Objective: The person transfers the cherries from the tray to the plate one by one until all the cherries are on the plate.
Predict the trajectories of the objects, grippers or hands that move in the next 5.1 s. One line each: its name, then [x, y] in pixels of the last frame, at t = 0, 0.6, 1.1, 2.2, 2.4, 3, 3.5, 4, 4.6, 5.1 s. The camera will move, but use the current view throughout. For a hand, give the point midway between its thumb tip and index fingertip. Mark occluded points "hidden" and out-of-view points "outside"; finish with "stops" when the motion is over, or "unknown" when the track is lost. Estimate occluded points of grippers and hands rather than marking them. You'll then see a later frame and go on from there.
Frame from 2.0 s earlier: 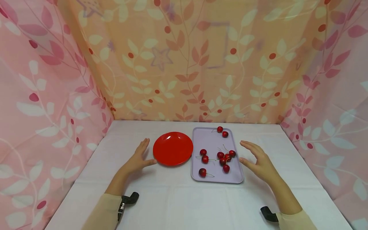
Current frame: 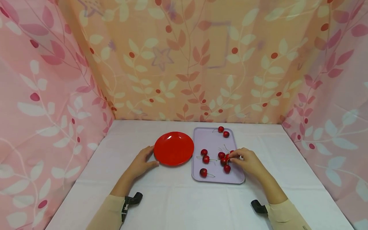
red cherry with stem: [227, 169] [230, 169] [227, 160] [207, 145] [202, 143] [187, 142] [178, 143] [174, 146] [173, 147] [167, 147]
right hand: [230, 160] [230, 160] [229, 154] [208, 139] [203, 137] [187, 134] [177, 136] [172, 140] stops

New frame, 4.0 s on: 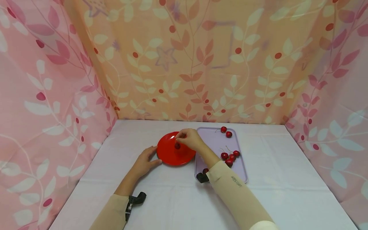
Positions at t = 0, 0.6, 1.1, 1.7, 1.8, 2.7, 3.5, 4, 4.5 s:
right hand: [175, 140] [173, 141] [174, 139] [183, 142] [185, 142] [205, 161] [214, 165] [215, 169] [214, 172]

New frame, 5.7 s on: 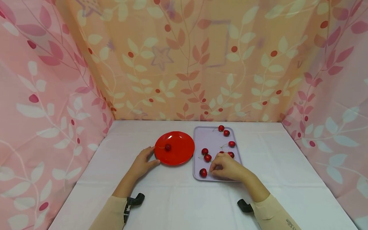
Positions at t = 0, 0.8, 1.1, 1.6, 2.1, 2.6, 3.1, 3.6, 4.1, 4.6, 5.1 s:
red cherry with stem: [203, 172] [203, 167] [203, 163] [200, 155] [195, 146] [188, 142] [179, 142] [174, 147] [172, 150] stops
right hand: [211, 174] [211, 166] [210, 162] [207, 154] [202, 144] [195, 138] [185, 138] [178, 143] [176, 147] [176, 146] [181, 144]

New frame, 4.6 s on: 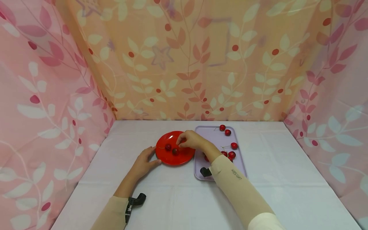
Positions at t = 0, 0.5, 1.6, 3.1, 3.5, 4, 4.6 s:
right hand: [177, 146] [182, 144] [203, 155] [212, 162] [215, 165] [216, 164] [218, 160]

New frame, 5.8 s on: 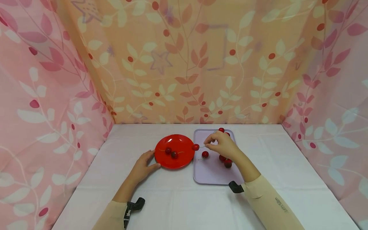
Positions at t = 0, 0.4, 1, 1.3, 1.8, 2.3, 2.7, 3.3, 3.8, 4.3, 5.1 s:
red cherry with stem: [196, 147] [187, 143] [179, 143] [177, 145] [175, 149] stops
right hand: [205, 146] [195, 141] [187, 140] [184, 143] [182, 146] [183, 148] [185, 147] [190, 146] [201, 146] [212, 150] [224, 147]

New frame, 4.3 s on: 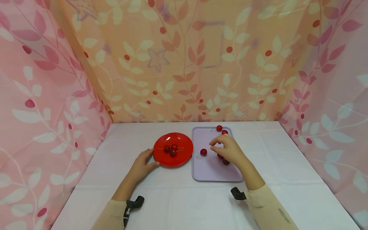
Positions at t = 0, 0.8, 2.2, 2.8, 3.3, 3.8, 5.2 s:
red cherry with stem: [220, 155] [220, 155] [219, 154] [215, 154] [212, 152] [209, 148] [190, 138]
right hand: [210, 147] [222, 145] [218, 150] [217, 151] [216, 148] [213, 145] [194, 134]

